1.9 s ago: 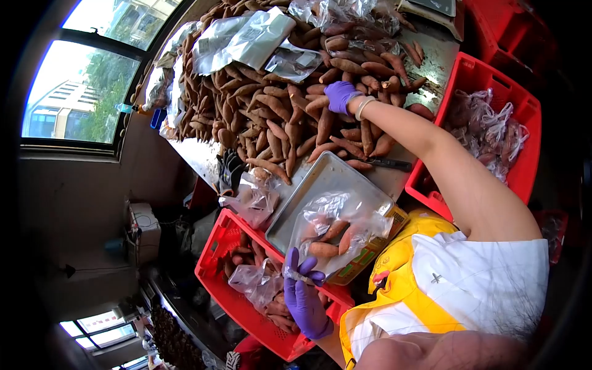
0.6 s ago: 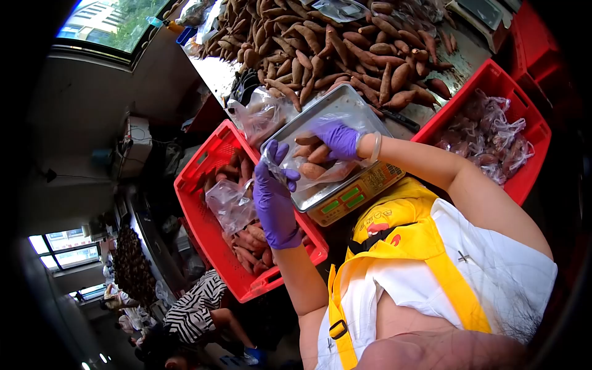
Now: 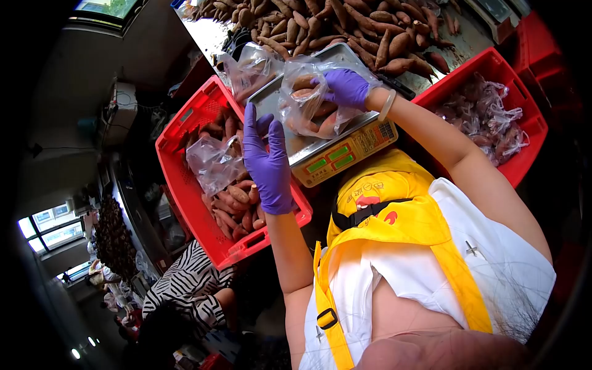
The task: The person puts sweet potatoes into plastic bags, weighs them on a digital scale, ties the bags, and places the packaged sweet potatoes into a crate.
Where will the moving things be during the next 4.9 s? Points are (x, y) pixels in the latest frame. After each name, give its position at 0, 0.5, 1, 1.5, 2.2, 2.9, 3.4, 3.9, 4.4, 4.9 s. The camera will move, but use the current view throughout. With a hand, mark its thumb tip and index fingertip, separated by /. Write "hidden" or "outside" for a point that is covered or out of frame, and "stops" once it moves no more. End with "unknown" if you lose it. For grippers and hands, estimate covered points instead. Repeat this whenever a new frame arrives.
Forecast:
clear plastic bag of sweet potatoes: (314, 102) (328, 95) (328, 95) (328, 95) (328, 105) (318, 114) (322, 120) (331, 117) (318, 120) (331, 112)
tapered reddish sweet potato: (326, 92) (367, 82) (429, 46) hidden hidden hidden hidden hidden hidden hidden
left hand: (278, 123)/(252, 107) (260, 146)/(241, 133) (267, 145)/(250, 131) (313, 103)/(277, 84) (254, 162)/(259, 149) (303, 98)/(296, 88) (279, 127)/(278, 123) (270, 108)/(266, 93) (268, 131)/(267, 118) (341, 106)/(326, 65)
right hand: (323, 97)/(313, 85) (353, 64)/(354, 62) (404, 22)/(411, 18) (382, 99)/(390, 51) (389, 77)/(384, 89) (310, 82)/(284, 70) (350, 121)/(350, 116) (335, 103)/(313, 92) (341, 133)/(343, 124) (332, 87)/(337, 91)

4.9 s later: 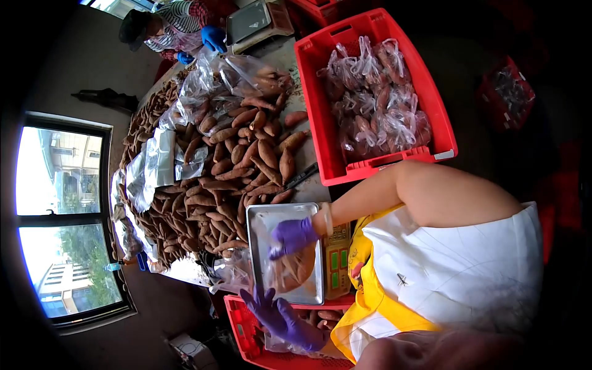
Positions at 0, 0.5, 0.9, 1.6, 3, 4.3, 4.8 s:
clear plastic bag of sweet potatoes: (292, 264) (353, 101) (335, 107) (325, 90) hidden hidden hidden
clear plastic bag of sweet potatoes: (257, 79) (257, 79) (257, 79) (260, 78) (272, 259) stops
long slender sweet potato: hidden hidden hidden hidden hidden (266, 256) (278, 262)
left hand: (276, 301)/(246, 294) (290, 292)/(282, 283) (287, 278)/(281, 269) (285, 258)/(284, 250) (256, 271)/(233, 294) (258, 312)/(255, 299) (277, 306)/(272, 298)
right hand: (272, 261)/(278, 252) (350, 86)/(352, 90) (329, 99)/(336, 92) (223, 73)/(227, 75) (240, 251)/(236, 259) (268, 228)/(257, 224) (287, 272)/(278, 267)

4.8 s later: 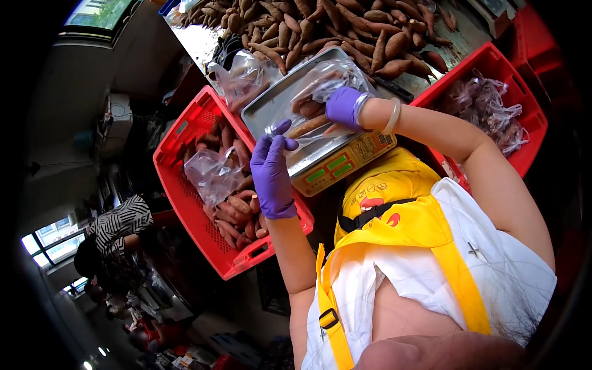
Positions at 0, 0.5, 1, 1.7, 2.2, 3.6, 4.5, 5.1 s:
clear plastic bag of sweet potatoes: (316, 100) (321, 100) (312, 105) (318, 108) (323, 111) (326, 114) (420, 95) (455, 114)
long slender sweet potato: (314, 109) (328, 101) hidden hidden hidden hidden hidden hidden
left hand: (279, 140)/(283, 128) (286, 131)/(286, 118) (310, 134)/(257, 128) (288, 97)/(290, 75) (307, 112)/(299, 86) (278, 116)/(276, 96) (476, 114)/(451, 30) (344, 107)/(341, 92)
right hand: (313, 125)/(308, 112) (356, 111)/(344, 96) (334, 143)/(335, 79) (322, 103)/(305, 59) (326, 67)/(298, 43) (347, 121)/(321, 111) (425, 85)/(421, 85) (460, 113)/(469, 116)

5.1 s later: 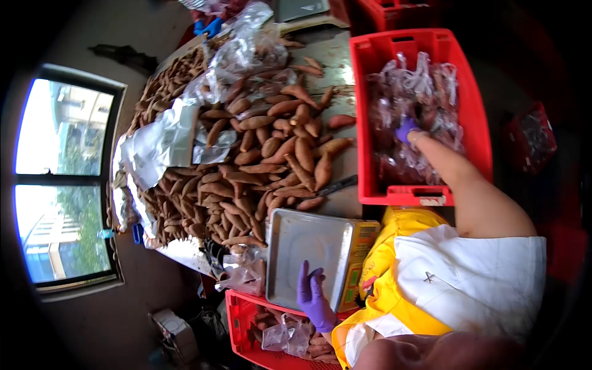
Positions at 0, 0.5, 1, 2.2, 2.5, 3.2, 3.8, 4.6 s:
clear plastic bag of sweet potatoes: (222, 81) (222, 81) (207, 126) (301, 293) (299, 295) (302, 305) (307, 321) (306, 303)
left hand: (316, 277)/(306, 266) (304, 287)/(299, 279) (289, 311)/(280, 303) (320, 293)/(274, 306) (271, 336)/(277, 330) (299, 329)/(281, 320) (295, 315)/(288, 311) (282, 312)/(271, 301)
right hand: (395, 124)/(403, 116) (209, 92)/(212, 55) (110, 132)/(116, 143) (303, 282)/(281, 257) (261, 268)/(262, 262) (291, 281)/(295, 276) (287, 322)/(272, 323) (305, 296)/(293, 297)

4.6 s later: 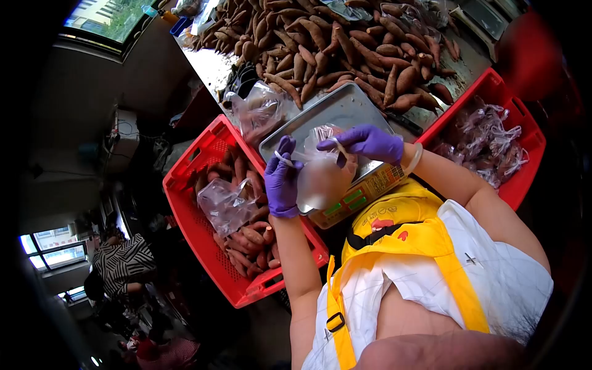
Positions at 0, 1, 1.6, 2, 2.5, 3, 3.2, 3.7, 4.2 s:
clear plastic bag of sweet potatoes: (326, 166) (333, 169) (483, 144) (492, 156) hidden hidden hidden hidden hidden
clear plastic bag of sweet potatoes: hidden hidden outside outside outside outside outside (426, 16) (361, 96)
left hand: (288, 157)/(285, 139) (284, 243)/(278, 234) (299, 212)/(297, 203) (325, 165)/(324, 157) (317, 168)/(315, 161) (304, 200)/(302, 193) (304, 187)/(303, 178) (303, 195)/(302, 184) (298, 131)/(272, 101)
right hand: (343, 154)/(326, 147) (350, 168)/(316, 135) (496, 140)/(496, 129) (499, 157)/(498, 154) (437, 8)/(445, 7) outside outside outside (349, 6)/(326, 17)

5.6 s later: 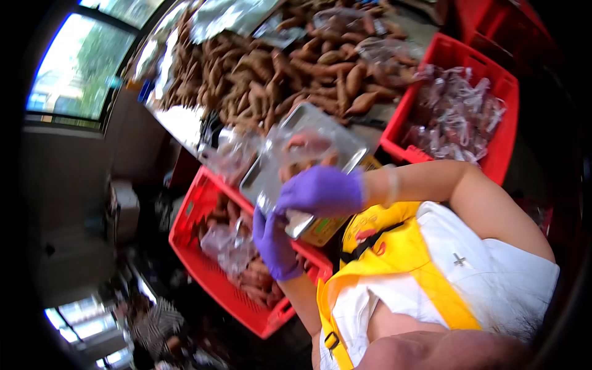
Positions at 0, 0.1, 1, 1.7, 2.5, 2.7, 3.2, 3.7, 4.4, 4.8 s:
clear plastic bag of sweet potatoes: (303, 157) (306, 154) (301, 177) (306, 183) (304, 182) (299, 181) (299, 179) (314, 174) (313, 194) (318, 183)
plump brown sweet potato: hidden hidden (297, 176) (298, 175) (288, 177) (304, 106) hidden hidden hidden hidden
left hand: (273, 214)/(267, 198) (275, 218)/(264, 202) (275, 219)/(248, 209) (278, 225)/(263, 209) (279, 220)/(250, 210) (269, 233)/(238, 231) (298, 202)/(297, 205) (287, 228)/(290, 222) (302, 184)/(296, 167) (282, 198)/(287, 196)
right hand: (296, 210)/(283, 205) (292, 200)/(280, 197) (289, 69)/(264, 78) (311, 179)/(297, 161) (296, 185)/(282, 174) (314, 112)/(299, 120) (292, 187)/(283, 184) (359, 118)/(353, 107) (276, 182)/(261, 179) (327, 179)/(329, 174)

